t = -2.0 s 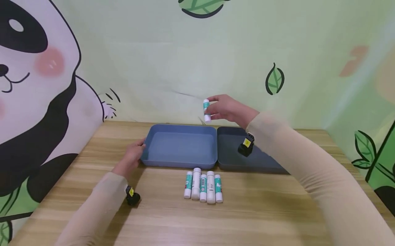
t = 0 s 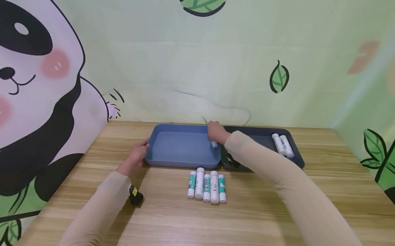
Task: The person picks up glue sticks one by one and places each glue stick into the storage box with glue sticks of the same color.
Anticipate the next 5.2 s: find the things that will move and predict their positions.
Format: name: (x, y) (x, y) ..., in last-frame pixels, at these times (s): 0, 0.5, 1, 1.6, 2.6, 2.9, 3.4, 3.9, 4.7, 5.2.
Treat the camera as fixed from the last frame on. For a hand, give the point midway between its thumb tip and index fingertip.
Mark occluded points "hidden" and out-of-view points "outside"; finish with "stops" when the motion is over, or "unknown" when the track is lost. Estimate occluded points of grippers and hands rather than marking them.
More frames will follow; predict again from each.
right hand: (208, 133) (208, 136) (209, 139) (206, 136) (210, 123) (217, 136) (221, 163) (219, 175) (217, 177) (218, 170)

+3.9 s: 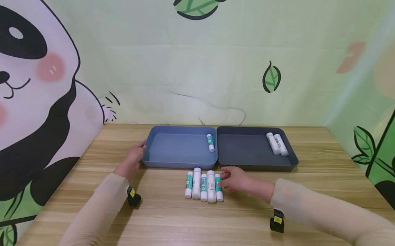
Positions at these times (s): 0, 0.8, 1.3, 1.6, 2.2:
green and white glue stick: (218, 187) (220, 187) (221, 181) (219, 153) (212, 85)
right hand: (215, 174) (214, 177) (214, 170) (213, 144) (207, 85)

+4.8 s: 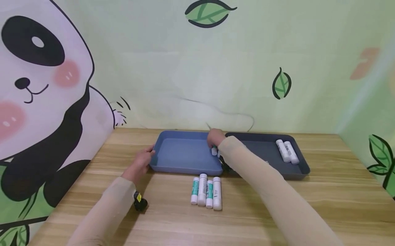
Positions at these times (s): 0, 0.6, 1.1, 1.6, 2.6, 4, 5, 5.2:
white glue stick: (217, 193) (217, 193) (217, 193) (217, 193) (217, 193) (217, 191) (221, 190) (222, 187)
right hand: (210, 143) (210, 142) (210, 121) (222, 116) (223, 174) (214, 181) (217, 183) (219, 178)

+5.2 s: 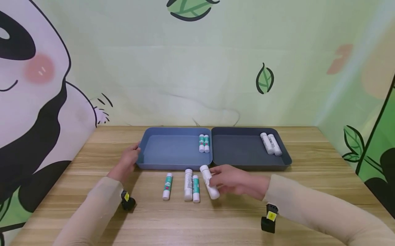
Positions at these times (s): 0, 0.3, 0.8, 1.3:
white glue stick: (209, 182) (219, 155) (244, 108) (250, 101)
right hand: (206, 173) (215, 149) (237, 108) (243, 100)

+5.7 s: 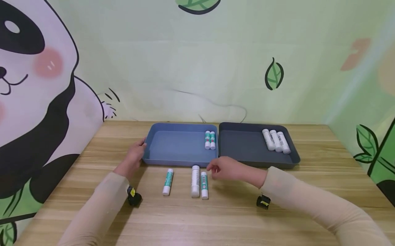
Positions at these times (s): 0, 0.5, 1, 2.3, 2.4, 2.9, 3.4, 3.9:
green and white glue stick: (204, 185) (204, 185) (204, 185) (208, 183) (208, 178) (212, 136) (210, 103) (202, 111)
right hand: (207, 170) (204, 173) (201, 174) (203, 172) (203, 167) (207, 129) (205, 100) (199, 106)

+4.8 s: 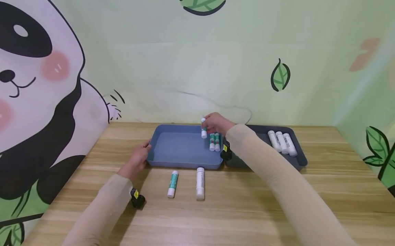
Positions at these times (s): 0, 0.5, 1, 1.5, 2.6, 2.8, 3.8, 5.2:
green and white glue stick: (204, 128) (204, 135) (205, 139) stops
right hand: (201, 124) (199, 132) (201, 135) (203, 136) (203, 122) (205, 109) (204, 156) (198, 173)

